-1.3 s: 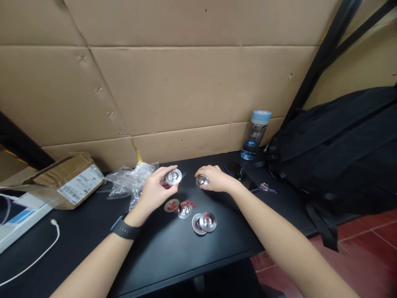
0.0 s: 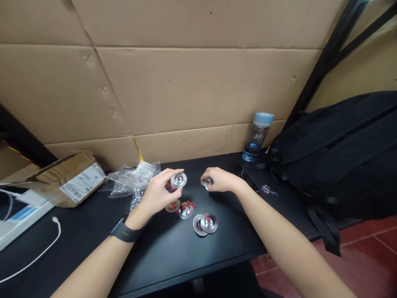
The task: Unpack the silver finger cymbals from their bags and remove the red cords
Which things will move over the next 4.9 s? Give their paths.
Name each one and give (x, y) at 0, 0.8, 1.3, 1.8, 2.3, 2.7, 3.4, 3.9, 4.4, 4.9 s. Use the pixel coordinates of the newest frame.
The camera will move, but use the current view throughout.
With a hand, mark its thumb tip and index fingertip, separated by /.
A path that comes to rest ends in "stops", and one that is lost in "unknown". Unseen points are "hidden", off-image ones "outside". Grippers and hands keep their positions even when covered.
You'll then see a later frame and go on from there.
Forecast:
silver finger cymbal: (179, 180) (185, 189) (184, 188) (184, 189) (185, 191) (187, 188) (190, 190) (194, 190) stops
left hand: (179, 188)/(185, 172) (184, 196)/(192, 183) (182, 194)/(191, 181) (182, 195)/(191, 182) (185, 195)/(192, 187) (184, 188)/(187, 189) (182, 196)/(180, 197) (190, 206)/(187, 209) (190, 207)/(190, 208) (185, 208)/(190, 208)
right hand: (210, 187)/(202, 185) (211, 195)/(203, 187) (210, 196)/(202, 189) (211, 194)/(201, 188) (188, 190)/(188, 181) (187, 197)/(182, 186) (189, 198)/(188, 190) (192, 195)/(192, 190) (192, 196)/(192, 190) (192, 199)/(192, 194)

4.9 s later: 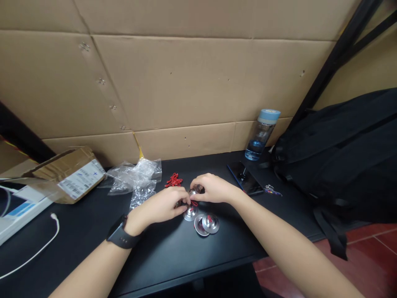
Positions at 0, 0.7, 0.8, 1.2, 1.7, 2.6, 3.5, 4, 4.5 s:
silver finger cymbal: (196, 191) (200, 187) (200, 187) (200, 186) (201, 185) (200, 184) (195, 190) (200, 183) (205, 183)
silver finger cymbal: hidden (184, 207) (184, 207) (186, 208) (181, 205) (173, 200) hidden hidden hidden
left hand: (185, 207)/(190, 207) (193, 221)/(197, 207) (193, 217)/(196, 208) (195, 211)/(201, 207) (187, 219)/(196, 204) (175, 205)/(183, 201) (184, 195)/(188, 187) (187, 201)/(190, 194) (190, 212)/(197, 200)
right hand: (193, 198)/(193, 193) (197, 193)/(195, 188) (197, 193)/(196, 188) (197, 193)/(195, 188) (197, 191)/(195, 187) (198, 191)/(196, 186) (192, 199)/(191, 192) (197, 189)/(199, 183) (204, 189)/(203, 183)

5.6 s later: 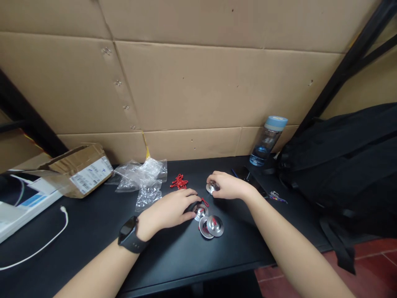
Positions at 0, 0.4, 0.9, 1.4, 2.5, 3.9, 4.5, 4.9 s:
silver finger cymbal: (200, 212) (200, 212) (200, 212) (200, 212) (200, 212) (195, 185) (193, 183) (194, 180)
left hand: (194, 214)/(203, 201) (195, 214)/(203, 201) (195, 214)/(204, 201) (194, 214)/(203, 202) (196, 209)/(204, 197) (188, 185)/(190, 185) (191, 184)/(191, 185) (187, 183)/(186, 186)
right hand: (214, 195)/(209, 187) (215, 195)/(209, 187) (216, 197)/(210, 188) (212, 195)/(206, 186) (209, 192)/(200, 179) (200, 185)/(199, 187) (194, 184)/(194, 176) (193, 189)/(191, 176)

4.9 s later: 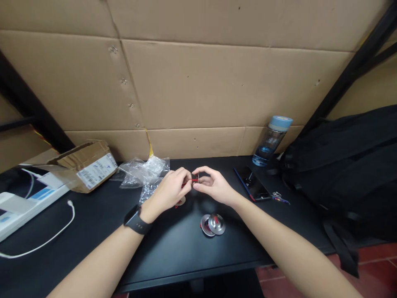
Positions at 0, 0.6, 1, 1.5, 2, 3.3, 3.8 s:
silver finger cymbal: (197, 178) (211, 180) (210, 182) hidden hidden hidden hidden
silver finger cymbal: (181, 201) (180, 202) (186, 190) (199, 183) (211, 177) hidden hidden
silver finger cymbal: (216, 223) (216, 223) (216, 223) (216, 223) (216, 223) (198, 190) (199, 192)
left hand: (190, 181)/(188, 184) (180, 195)/(179, 198) (185, 191)/(185, 195) (197, 180)/(193, 181) (183, 178)/(182, 180) (197, 187)/(199, 188) (197, 186)/(199, 187)
right hand: (195, 187)/(193, 174) (210, 189)/(208, 176) (201, 190)/(199, 179) (194, 191)/(191, 180) (203, 187)/(207, 176) (199, 200)/(198, 189) (201, 202)/(196, 191)

